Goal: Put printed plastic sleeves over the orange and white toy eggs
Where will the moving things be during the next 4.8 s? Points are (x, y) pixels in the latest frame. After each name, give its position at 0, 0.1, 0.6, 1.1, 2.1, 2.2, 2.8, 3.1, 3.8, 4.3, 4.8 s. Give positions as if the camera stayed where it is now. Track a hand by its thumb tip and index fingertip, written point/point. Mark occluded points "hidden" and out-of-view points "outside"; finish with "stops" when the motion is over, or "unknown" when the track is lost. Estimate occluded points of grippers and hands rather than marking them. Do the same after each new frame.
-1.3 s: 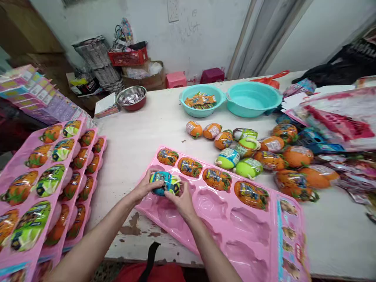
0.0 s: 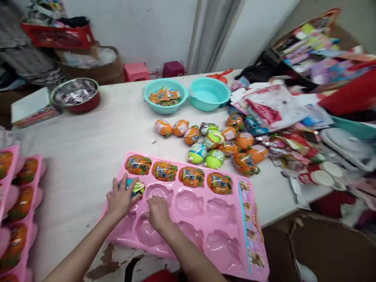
blue and green toy egg: (197, 153) (197, 153) (198, 153) (169, 200) (162, 196) (161, 200) (162, 206) stops
green toy egg: (214, 159) (214, 159) (214, 159) (214, 159) (214, 159) (214, 159) (214, 159) (214, 159) (204, 208) (181, 204) (175, 206)
left hand: (138, 193)/(137, 180) (139, 190)/(134, 175) (210, 158)/(200, 142) (166, 214)/(175, 193) (165, 208)/(171, 197) (164, 196)/(171, 185) (175, 172)/(176, 159) (185, 178)/(185, 163) (219, 230)/(219, 201) (197, 219)/(196, 210) (206, 211)/(212, 191)
right hand: (142, 214)/(147, 205) (145, 213)/(150, 204) (198, 205)/(199, 197) (174, 206)/(183, 190) (167, 219)/(173, 209) (166, 220)/(172, 210) (166, 221)/(173, 209) (163, 227)/(172, 212) (225, 205)/(220, 199) (197, 231)/(202, 220) (193, 232)/(199, 219)

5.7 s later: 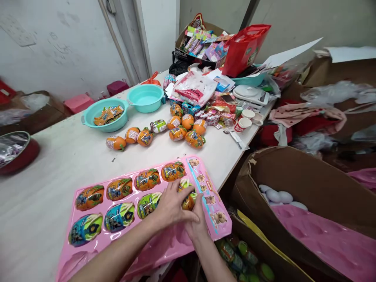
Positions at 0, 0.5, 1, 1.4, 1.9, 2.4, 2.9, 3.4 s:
pink plastic egg tray: (144, 215) (144, 218) (150, 220) (152, 229) (150, 264) outside hidden hidden
orange and green toy egg: (187, 194) (180, 195) (183, 204) stops
left hand: (193, 209)/(193, 185) (185, 212)/(191, 199) (208, 201)/(204, 178) (80, 206)/(68, 206) outside outside unknown
right hand: (199, 194)/(188, 188) (209, 196)/(212, 204) (215, 210)/(218, 219) (222, 224)/(229, 219) unknown

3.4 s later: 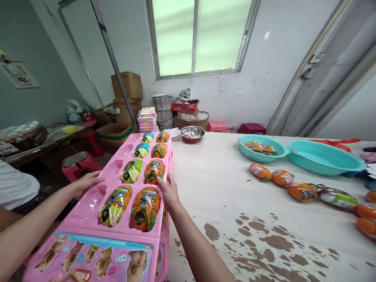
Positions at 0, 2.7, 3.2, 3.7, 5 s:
pink plastic egg tray: (120, 204) hidden (179, 147) stops
pink plastic egg tray: hidden hidden hidden outside (375, 263)
orange carrot-print toy egg: (303, 191) (303, 191) (303, 191) (303, 191) (266, 210)

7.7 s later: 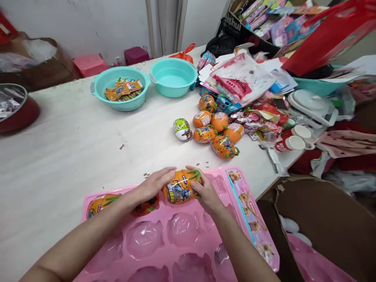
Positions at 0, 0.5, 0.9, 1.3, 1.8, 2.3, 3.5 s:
pink plastic egg tray: (179, 231) (179, 231) (179, 231) (179, 231) (179, 231) (157, 236) hidden
orange carrot-print toy egg: (182, 186) (177, 191) (171, 192) (163, 185) stops
orange carrot-print toy egg: (224, 146) (224, 146) (224, 146) (226, 151) (197, 183) (196, 179) hidden
left hand: (177, 180)/(177, 168) (174, 207)/(175, 179) (167, 192)/(171, 182) (160, 184)/(167, 172) (194, 185)/(187, 161) (195, 181)/(192, 170) (220, 264)/(215, 253)
right hand: (190, 180)/(188, 165) (183, 199)/(181, 175) (196, 171)/(204, 161) (217, 163)/(229, 146) (202, 194)/(201, 168) (204, 185)/(210, 174) outside

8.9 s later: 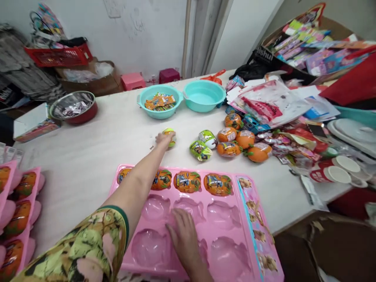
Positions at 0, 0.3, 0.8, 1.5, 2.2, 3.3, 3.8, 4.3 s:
orange and green toy egg: (169, 152) (172, 162) (158, 203) stops
green toy egg: (200, 150) (200, 150) (200, 150) (200, 150) (198, 214) hidden (196, 218) (214, 240)
green toy egg: hidden hidden hidden hidden hidden hidden outside (259, 252)
right hand: (169, 222)/(171, 208) (167, 231)/(175, 212) (166, 228)/(172, 217) (172, 229)/(178, 211) (201, 229)/(206, 219) unknown

